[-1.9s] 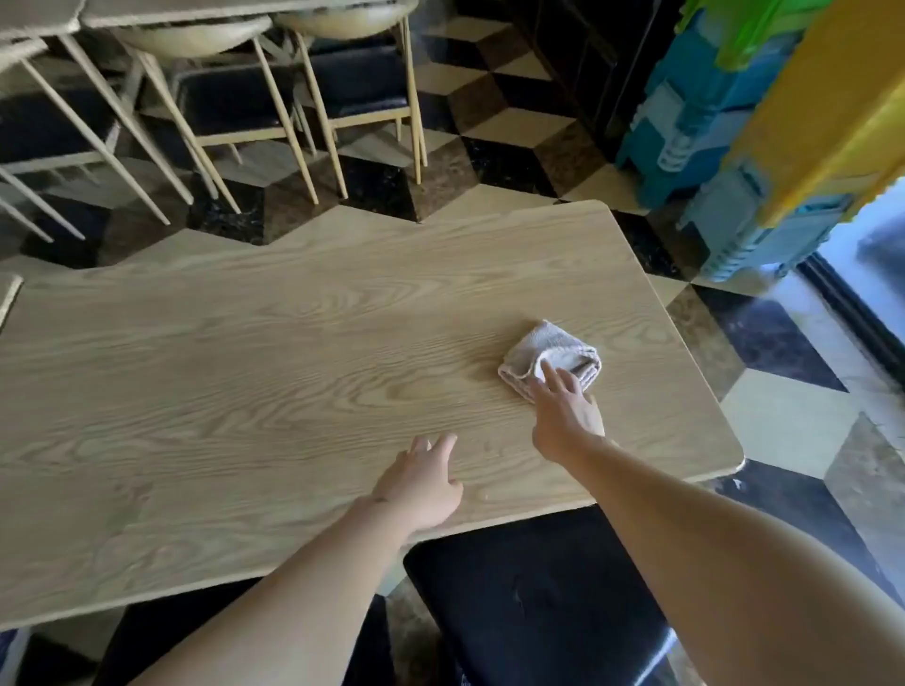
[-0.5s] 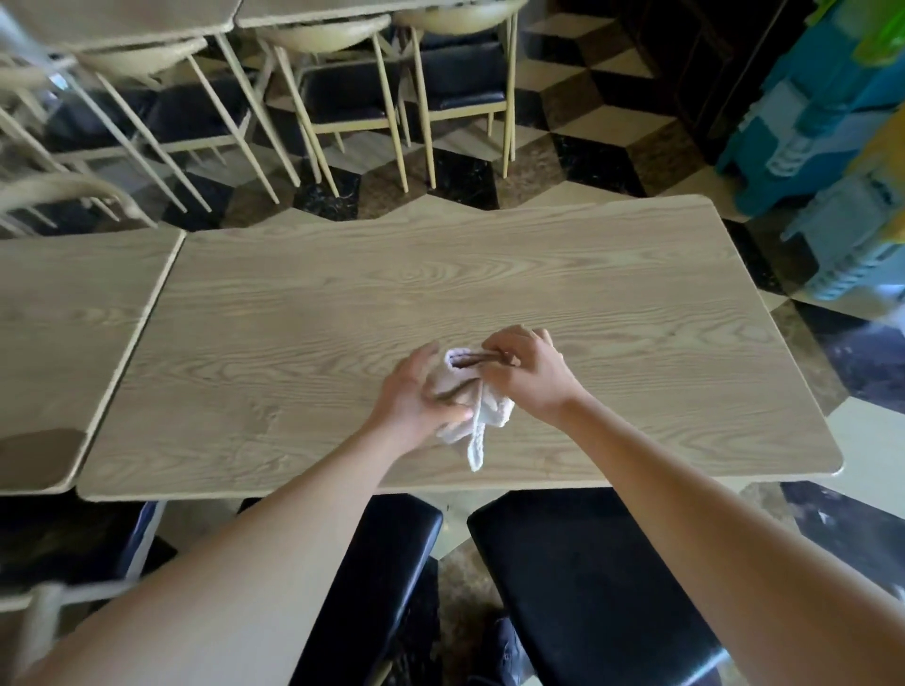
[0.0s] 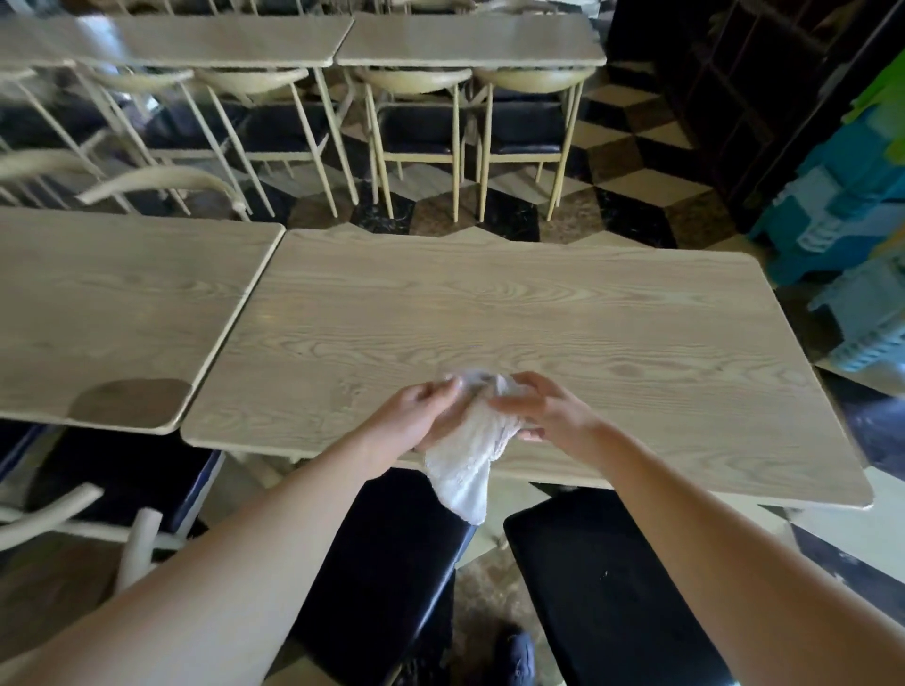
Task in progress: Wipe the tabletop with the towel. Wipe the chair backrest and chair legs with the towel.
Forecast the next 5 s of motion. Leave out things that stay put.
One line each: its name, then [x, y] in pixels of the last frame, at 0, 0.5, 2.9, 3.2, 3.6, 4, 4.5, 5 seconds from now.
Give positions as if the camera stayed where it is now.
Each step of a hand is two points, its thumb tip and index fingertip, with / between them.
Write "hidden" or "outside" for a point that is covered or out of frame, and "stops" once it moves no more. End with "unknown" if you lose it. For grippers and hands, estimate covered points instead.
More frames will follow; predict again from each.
small white towel: [467, 441] [432, 402] [177, 546] [125, 573] outside outside outside [123, 536]
left hand: [467, 378]/[473, 396] [397, 366]/[411, 387] [64, 581]/[88, 594] [11, 594]/[74, 599] outside/[122, 682] outside outside outside/[83, 655]
right hand: [485, 407]/[489, 399] [459, 453]/[454, 404] [162, 533]/[183, 519] [117, 587]/[139, 537] outside outside outside/[155, 684] [120, 554]/[123, 520]

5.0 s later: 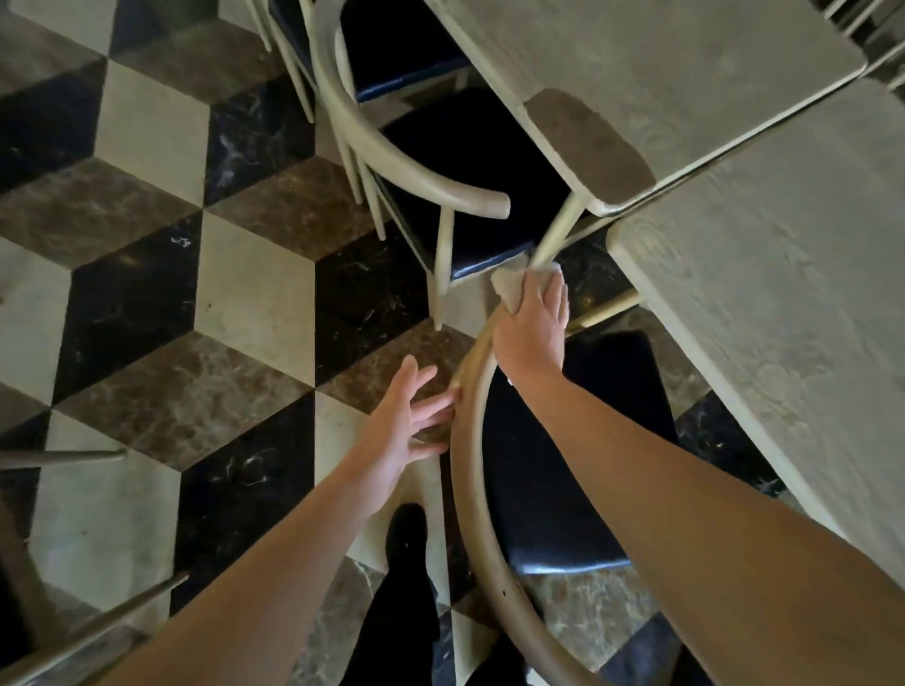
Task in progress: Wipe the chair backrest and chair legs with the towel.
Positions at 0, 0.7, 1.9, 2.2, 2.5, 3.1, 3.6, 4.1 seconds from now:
small white towel: [520, 290] [499, 564] [541, 420] [524, 341] [510, 331] [510, 327] [474, 360] [577, 573]
left hand: [407, 358]/[434, 365] [452, 489]/[469, 482] [502, 325]/[504, 311] [542, 326]/[547, 288] [542, 342]/[558, 305] [548, 339]/[541, 314] [533, 348]/[537, 319] [528, 373]/[531, 338]
right hand: [510, 306]/[523, 272] [524, 683]/[513, 668] [570, 391]/[556, 385] [546, 322]/[511, 317] [507, 329]/[497, 321] [485, 324]/[494, 313] [498, 335]/[475, 342] [590, 528]/[567, 541]

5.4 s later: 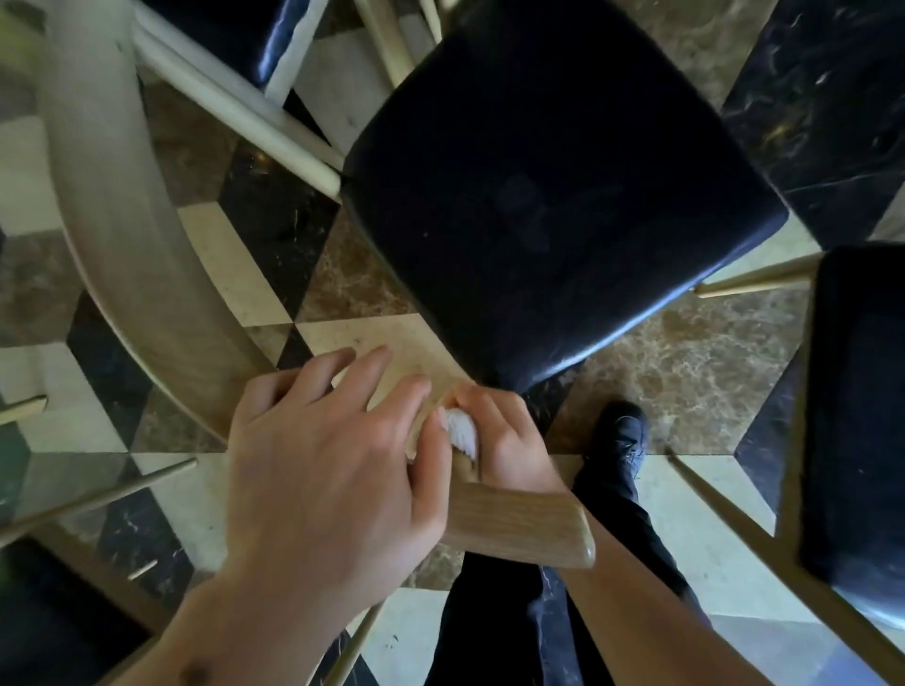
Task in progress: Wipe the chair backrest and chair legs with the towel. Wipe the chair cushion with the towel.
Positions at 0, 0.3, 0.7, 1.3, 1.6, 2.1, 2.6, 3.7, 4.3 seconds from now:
small white towel: [460, 431] [465, 439] [492, 401] [548, 358] [645, 43] [511, 43] [394, 246] [686, 145] [468, 322]
left hand: [421, 418]/[410, 409] [427, 408]/[420, 405] [437, 462]/[429, 463] [454, 51]/[476, 61] [424, 110]/[478, 91] outside [443, 61]/[515, 52] [443, 118]/[504, 60] [458, 111]/[507, 67]
right hand: [443, 415]/[456, 397] [466, 379]/[444, 417] [467, 402]/[487, 359] [529, 330]/[525, 313] outside [460, 86]/[480, 14] [377, 301]/[360, 250] [633, 180]/[669, 112] [426, 291]/[496, 295]

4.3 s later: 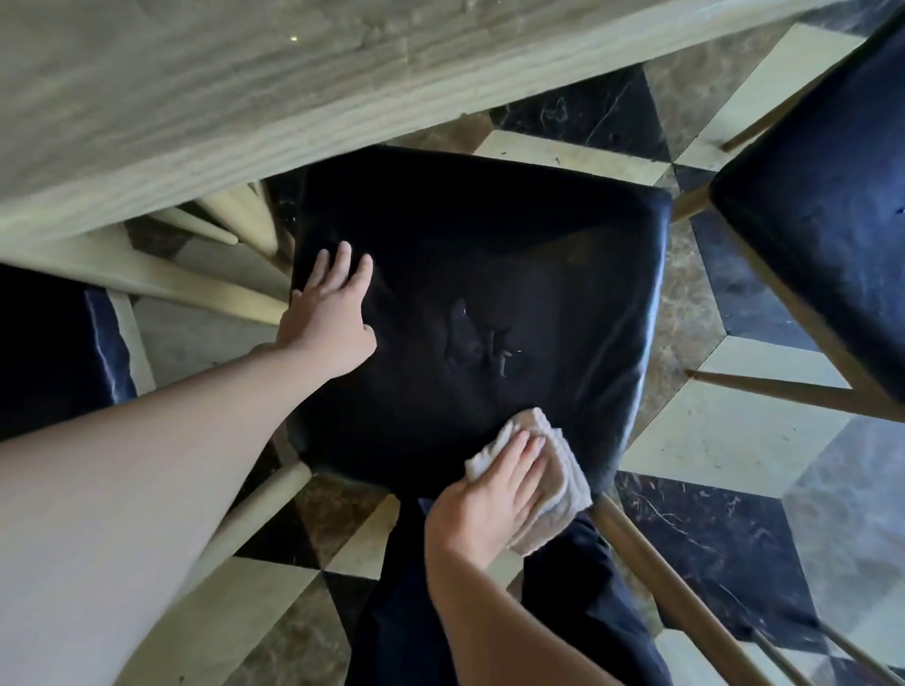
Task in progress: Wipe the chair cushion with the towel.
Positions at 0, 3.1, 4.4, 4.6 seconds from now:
small white towel: [534, 478] [447, 461] [421, 419] [403, 382]
left hand: [356, 322]/[362, 254] [364, 248]/[354, 232] [338, 309]/[356, 239] [338, 308]/[358, 240]
right hand: [472, 485]/[531, 434] [408, 472]/[447, 405] [381, 450]/[384, 380] [415, 431]/[365, 411]

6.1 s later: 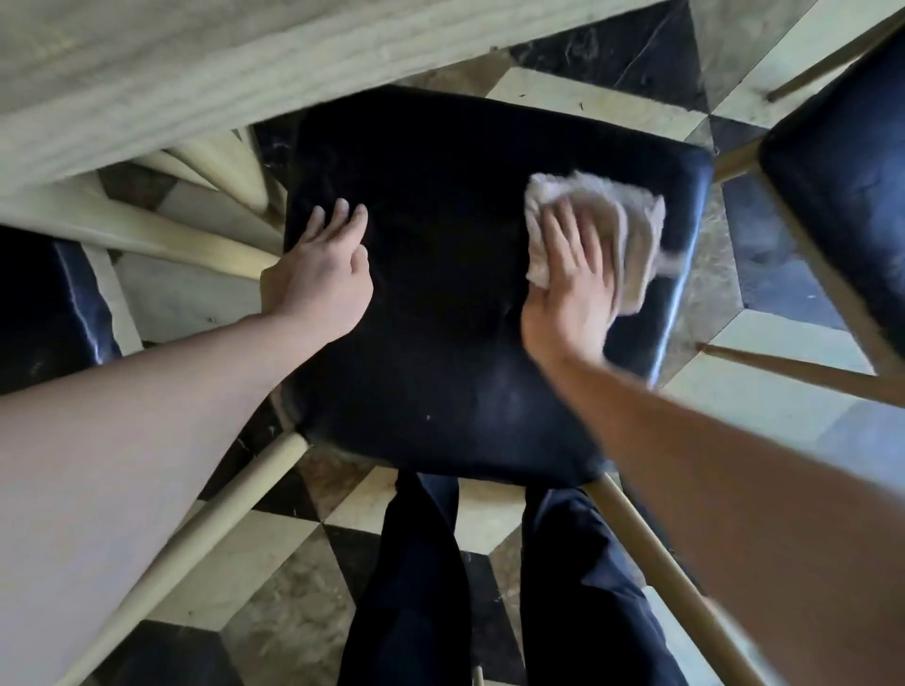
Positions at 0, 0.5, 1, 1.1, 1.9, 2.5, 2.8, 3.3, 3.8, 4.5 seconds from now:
small white towel: [597, 240] [399, 380] [622, 273] [562, 358] [630, 308] [354, 342] [574, 124] [450, 436] [438, 447] [818, 422]
left hand: [348, 241]/[361, 202] [345, 235]/[363, 201] [349, 233]/[362, 201] [351, 236]/[362, 199] [350, 258]/[359, 202] [347, 223]/[361, 197] [356, 200]/[338, 177] [367, 220]/[348, 196] [372, 266]/[350, 206] [426, 370]/[425, 367]
right hand: [545, 282]/[548, 213] [408, 439]/[364, 419] [561, 288]/[597, 236] [496, 372]/[544, 313] [567, 324]/[611, 265] [393, 369]/[327, 380] [565, 194]/[523, 132] [416, 486]/[397, 414] [430, 496]/[389, 437] [795, 351]/[753, 363]

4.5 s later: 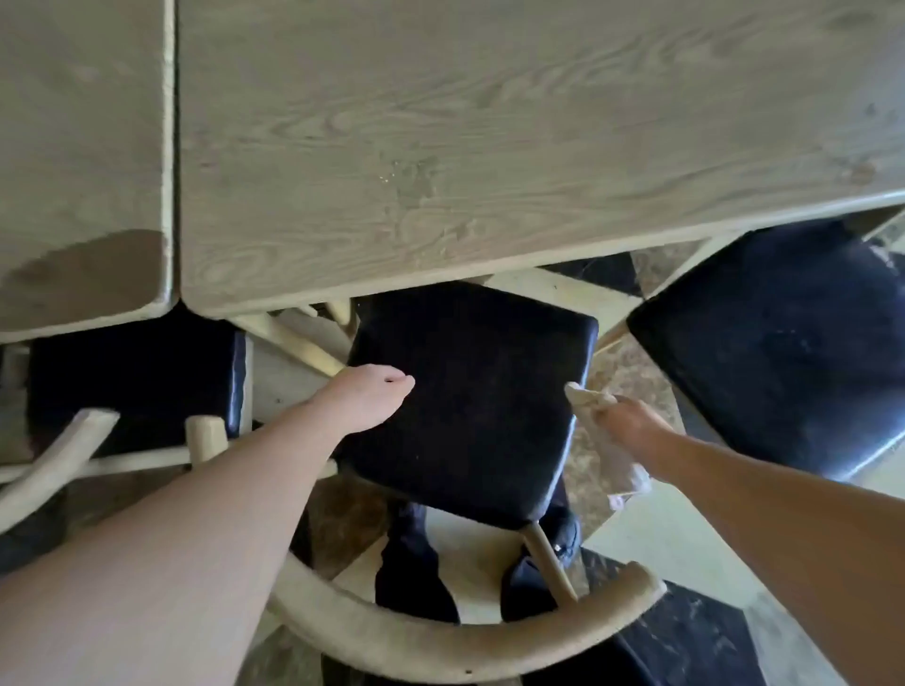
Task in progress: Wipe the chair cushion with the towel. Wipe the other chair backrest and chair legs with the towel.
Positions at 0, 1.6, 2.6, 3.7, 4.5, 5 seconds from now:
small white towel: [611, 446] outside outside outside outside outside
left hand: [410, 377]/[412, 386] outside outside outside outside outside
right hand: [587, 402]/[586, 417] outside outside outside outside outside

